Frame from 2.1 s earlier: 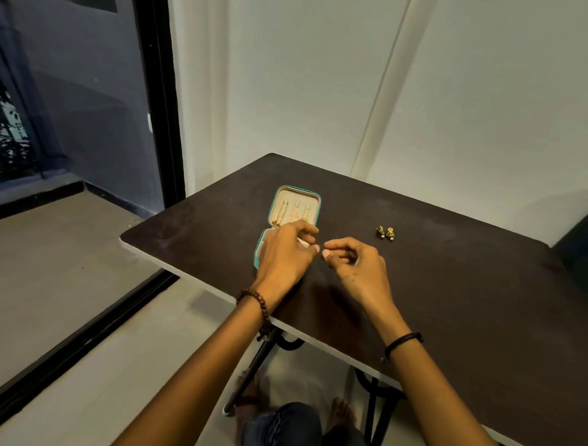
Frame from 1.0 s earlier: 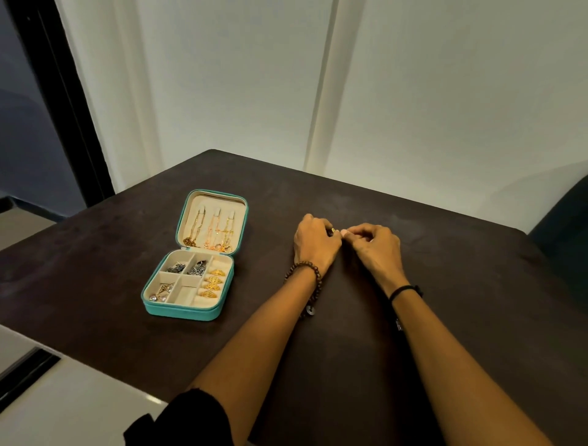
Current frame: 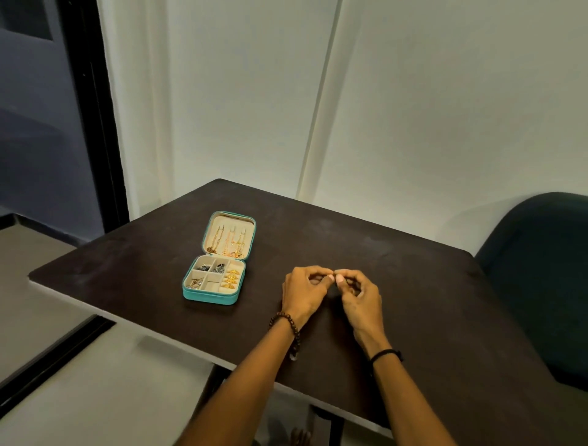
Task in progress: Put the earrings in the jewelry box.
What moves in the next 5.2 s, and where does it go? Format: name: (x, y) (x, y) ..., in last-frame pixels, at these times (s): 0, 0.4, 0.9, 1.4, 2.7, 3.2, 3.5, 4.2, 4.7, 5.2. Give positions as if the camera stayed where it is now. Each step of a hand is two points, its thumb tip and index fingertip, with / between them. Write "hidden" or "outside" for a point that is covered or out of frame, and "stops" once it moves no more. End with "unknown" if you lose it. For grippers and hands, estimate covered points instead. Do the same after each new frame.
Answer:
gold and dark dangling earring: (321, 276) (325, 312) (308, 287) (261, 275) (189, 281) (200, 285) (203, 285) hidden hidden hidden
gold and dark dangling earring: (332, 278) (336, 309) (327, 285) (277, 275) (206, 282) stops
left hand: (333, 276)/(334, 274) (331, 296)/(332, 295) (285, 263)/(309, 266) (271, 279)/(267, 262) (191, 265)/(192, 254) (206, 271)/(207, 259) (209, 269)/(208, 261) (210, 270)/(205, 257) (187, 264)/(189, 256) (187, 266)/(189, 259)
right hand: (338, 277)/(336, 274) (342, 298)/(336, 292) (365, 267)/(330, 269) (277, 281)/(283, 265) (217, 275)/(212, 268) (230, 271)/(224, 264) (234, 269)/(229, 262) (236, 273)/(231, 265) (207, 284)/(210, 272) (213, 277)/(208, 273)

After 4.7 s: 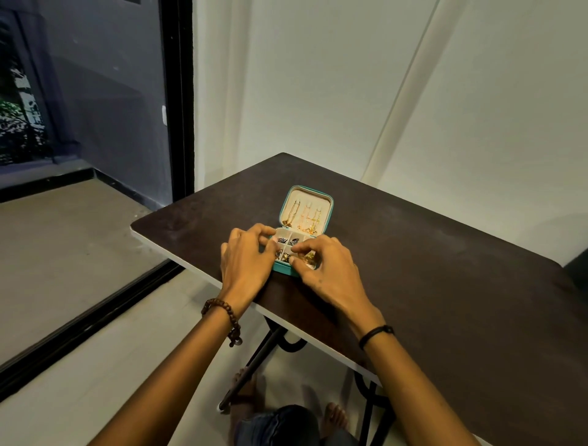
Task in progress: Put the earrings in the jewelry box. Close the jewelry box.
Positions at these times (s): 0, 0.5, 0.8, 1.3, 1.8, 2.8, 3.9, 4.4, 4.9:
teal jewelry box: (301, 231) (301, 231) (301, 231) (301, 232) (328, 244) (420, 283) (425, 289) (418, 301) (417, 299)
left hand: (272, 235)/(273, 228) (273, 237)/(274, 230) (270, 241)/(272, 234) (274, 235)/(268, 219) (311, 247)/(304, 228) (413, 334)/(380, 260) (413, 325)/(391, 254) (413, 325)/(390, 254) (402, 323)/(384, 253)
right hand: (292, 257)/(293, 246) (296, 251)/(290, 246) (307, 248)/(299, 248) (317, 246)/(323, 238) (337, 254)/(343, 248) (445, 289)/(441, 286) (476, 259)/(442, 261) (448, 294)/(444, 281) (427, 289)/(435, 278)

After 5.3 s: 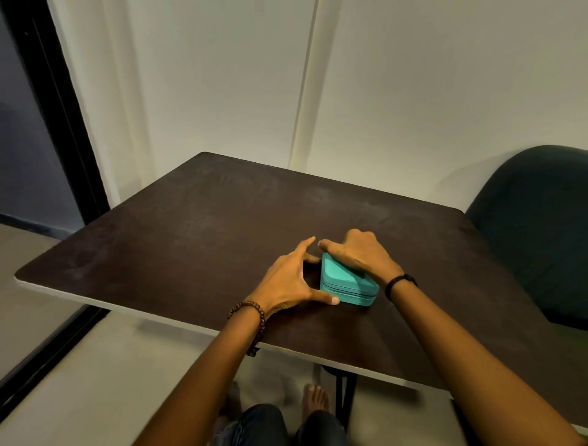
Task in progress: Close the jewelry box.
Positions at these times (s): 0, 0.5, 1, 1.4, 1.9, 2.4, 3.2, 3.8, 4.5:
teal jewelry box: (347, 280) (345, 281) (346, 280) (351, 278) (358, 267) (355, 271) (357, 273) (354, 273) (350, 273)
left hand: (339, 298)/(312, 235) (342, 300)/(314, 233) (341, 299)/(303, 226) (341, 299)/(294, 221) (331, 290)/(334, 241) (334, 292)/(334, 244) (345, 296)/(337, 245) (346, 298)/(339, 247) (352, 295)/(324, 250)
right hand: (321, 239)/(343, 259) (317, 246)/(332, 253) (315, 251)/(326, 252) (316, 254)/(319, 252) (320, 290)/(315, 273) (334, 301)/(330, 298) (389, 296)/(388, 293) (380, 254)/(377, 252) (382, 271)/(378, 267)

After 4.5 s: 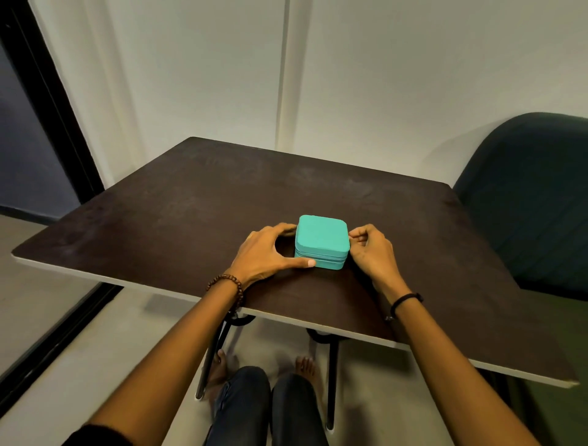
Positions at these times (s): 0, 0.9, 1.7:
teal jewelry box: (322, 242) (274, 191) (251, 160)
left hand: (317, 260)/(297, 222) (266, 205)/(254, 183) (243, 167)/(236, 159)
right hand: (353, 240)/(350, 236) (286, 217)/(292, 186) (264, 177)/(266, 154)

